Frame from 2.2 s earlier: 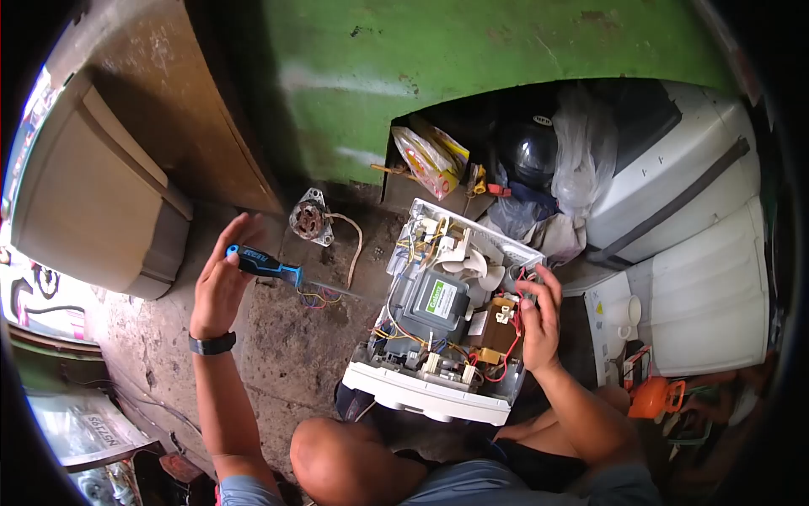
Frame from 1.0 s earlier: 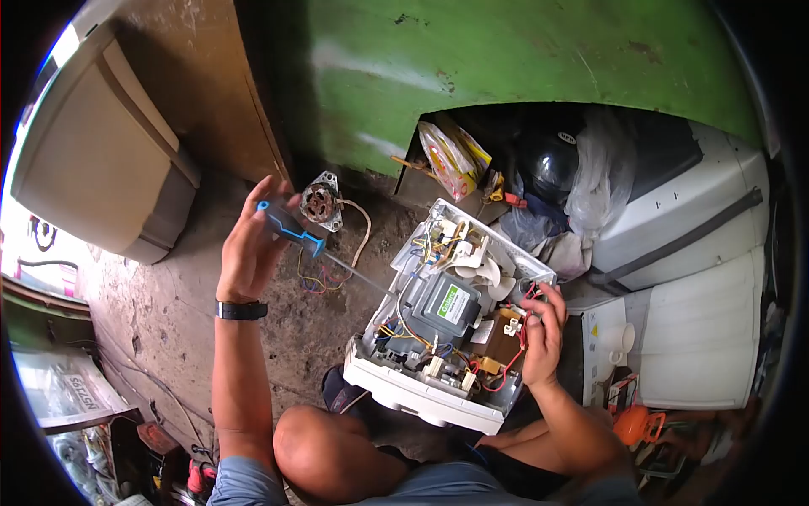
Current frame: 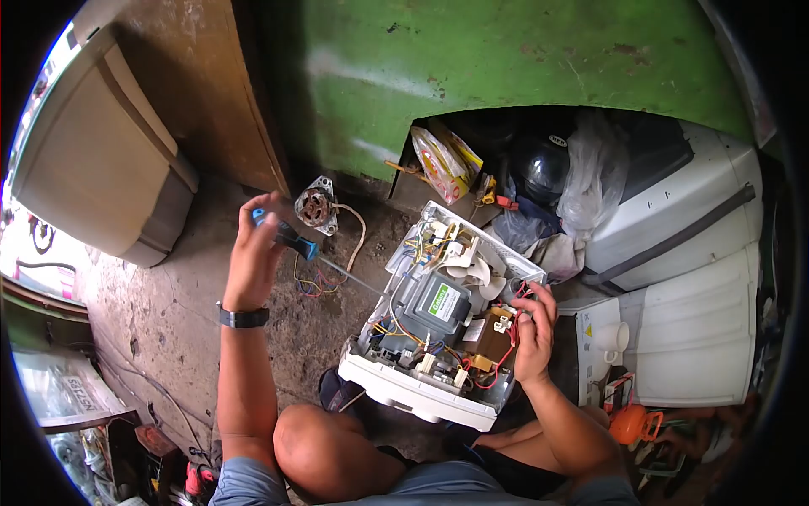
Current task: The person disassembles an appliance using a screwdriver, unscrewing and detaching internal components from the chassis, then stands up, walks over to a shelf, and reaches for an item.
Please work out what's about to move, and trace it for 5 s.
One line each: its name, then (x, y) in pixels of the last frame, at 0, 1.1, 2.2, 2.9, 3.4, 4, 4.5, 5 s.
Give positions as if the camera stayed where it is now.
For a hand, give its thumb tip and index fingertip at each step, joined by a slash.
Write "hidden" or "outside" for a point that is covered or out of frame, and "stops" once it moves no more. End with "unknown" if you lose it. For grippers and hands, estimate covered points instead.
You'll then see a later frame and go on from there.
left hand: (268, 212)/(264, 190) (256, 220)/(258, 201) (258, 224)/(252, 199) (271, 220)/(266, 217) (264, 223)/(259, 235) (263, 227)/(266, 231) (368, 302)/(375, 292) (388, 313)/(400, 299)
right hand: (525, 317)/(516, 307) (526, 316)/(515, 309) (525, 315)/(515, 308) (518, 315)/(514, 305) (517, 313)/(515, 305) (251, 232)/(269, 218) (244, 210)/(257, 221) (247, 218)/(258, 231)

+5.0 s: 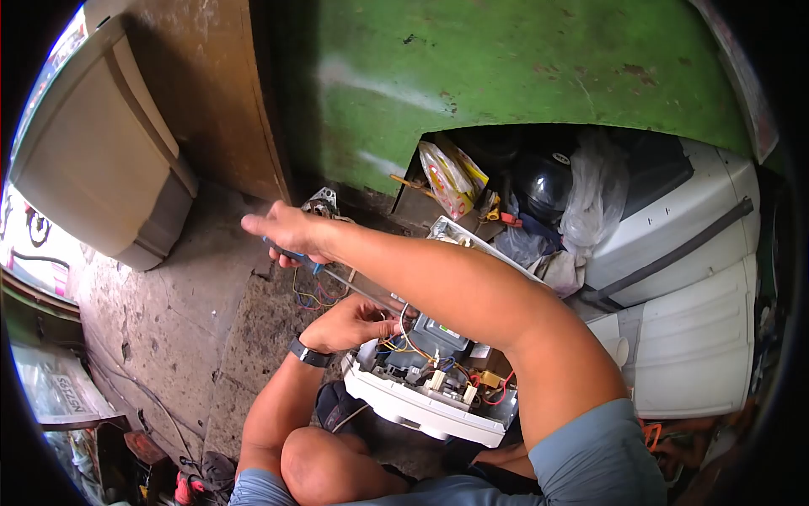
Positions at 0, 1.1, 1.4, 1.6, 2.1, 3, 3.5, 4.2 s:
blue and black screwdriver: (315, 266) (319, 258) (318, 257) (318, 257) (323, 250) (344, 188) (654, 471) outside
left hand: (398, 328)/(409, 314) (404, 325)/(415, 317) (404, 325)/(415, 319) (404, 324)/(416, 318) (403, 324)/(415, 319) (384, 308)/(388, 308) (309, 312)/(309, 306) (631, 407)/(634, 401)
right hand: (253, 225)/(263, 240) (262, 203)/(264, 230) (252, 212)/(261, 231) (258, 212)/(273, 217) (267, 188)/(271, 209) (286, 70)/(288, 86) outside outside

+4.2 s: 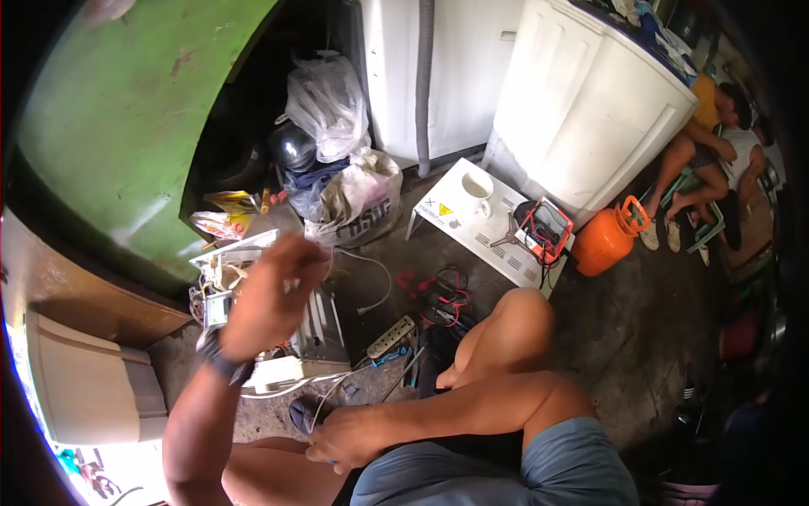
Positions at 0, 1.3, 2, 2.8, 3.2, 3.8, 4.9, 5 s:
blue and black screwdriver: (336, 463) (357, 346) (254, 256) (132, 309) (133, 309) (155, 293) (151, 293) (148, 295)
left hand: (318, 270)/(320, 260) (377, 267)/(378, 251) (200, 334)/(191, 319) (210, 342)/(208, 330) (208, 336)/(206, 333) (208, 335)/(206, 336) (205, 329)/(200, 334) (204, 329)/(201, 334)
right hand: (343, 469)/(330, 452) (358, 357)/(353, 345) (273, 149)/(249, 172) (119, 267)/(131, 268) (126, 295)/(140, 289) (143, 284)/(163, 287) (145, 287)/(153, 292) (143, 287)/(151, 292)

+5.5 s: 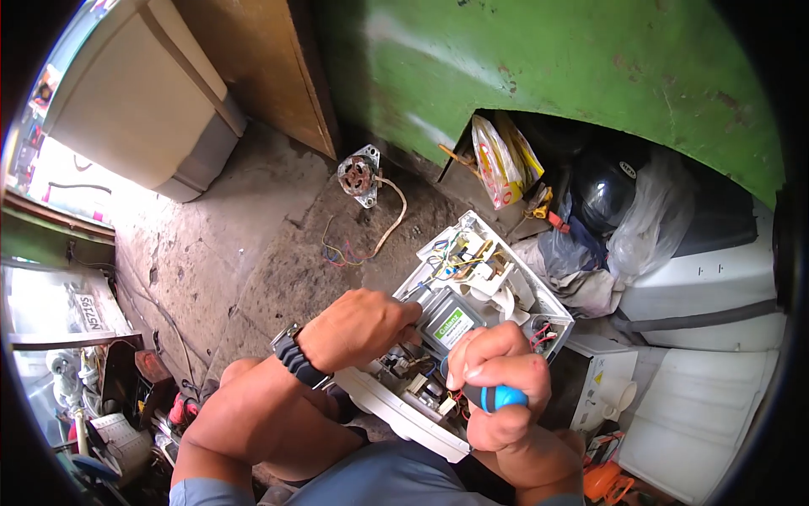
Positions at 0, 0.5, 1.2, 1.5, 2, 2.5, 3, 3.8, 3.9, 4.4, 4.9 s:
blue and black screwdriver: (480, 393) (474, 417) (404, 411) (391, 413) (398, 411) (382, 401) (403, 404) (391, 394) (395, 394) (393, 404) (387, 405)
left hand: (411, 334)/(398, 324) (412, 338)/(398, 327) (414, 341)/(402, 321) (416, 345)/(401, 323) (423, 339)/(411, 320) (426, 342)/(412, 316) (421, 337)/(415, 315) (435, 330)/(427, 306) (437, 329)/(430, 307) (450, 313)/(446, 300) (444, 317)/(435, 298)
right hand: (518, 431)/(476, 373) (493, 420)/(457, 403) (480, 407)/(455, 398) (465, 415)/(443, 409) (464, 401)/(450, 401) (437, 386)/(419, 373) (492, 394)/(446, 386) (454, 405)/(432, 369) (469, 394)/(426, 369) (453, 418)/(418, 379) (456, 408)/(407, 392)

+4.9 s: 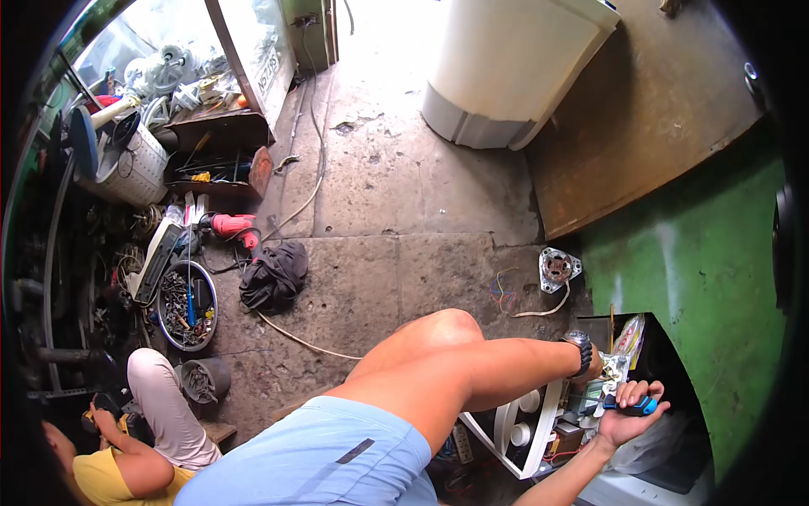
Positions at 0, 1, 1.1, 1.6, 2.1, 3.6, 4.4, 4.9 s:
right hand: (667, 400)/(648, 393) (667, 407)/(652, 389) (671, 406)/(657, 388) (670, 399)/(655, 387) (669, 402)/(649, 392) (600, 397)/(618, 387) (596, 399)/(613, 391) (598, 399)/(614, 394)

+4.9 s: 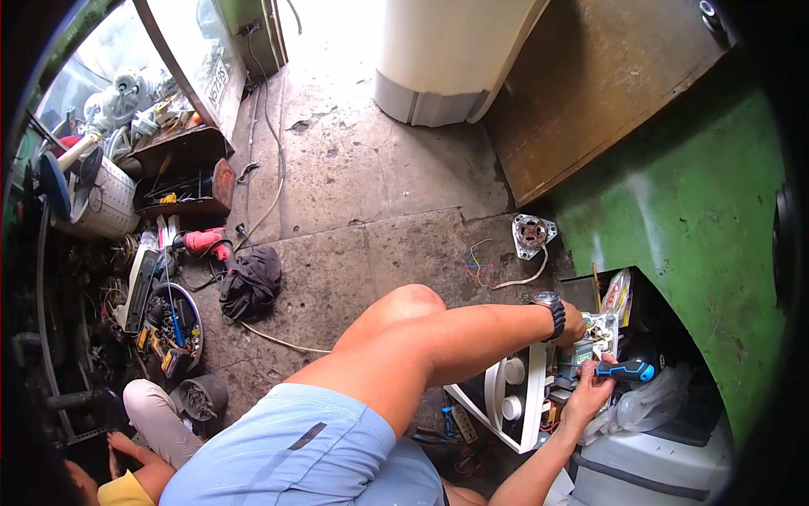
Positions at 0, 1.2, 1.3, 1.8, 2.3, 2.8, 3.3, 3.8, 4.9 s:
blue and black screwdriver: (604, 369) (603, 366) (604, 367) (605, 366) (605, 366) (618, 374) (627, 386) (671, 405) (648, 344)
left hand: (567, 357)/(563, 339) (565, 356)/(563, 339) (565, 356)/(564, 339) (566, 360)/(564, 338) (564, 354)/(561, 340) (569, 353)/(565, 340) (570, 352)/(566, 338) (572, 353)/(566, 341) (604, 352)/(612, 347)
right hand: (588, 362)/(605, 355) (588, 363)/(608, 352) (586, 364)/(606, 350) (588, 363)/(610, 350) (588, 363)/(609, 351) (603, 372)/(622, 360) (615, 382)/(633, 370) (661, 401)/(683, 391) (645, 355)/(647, 339)

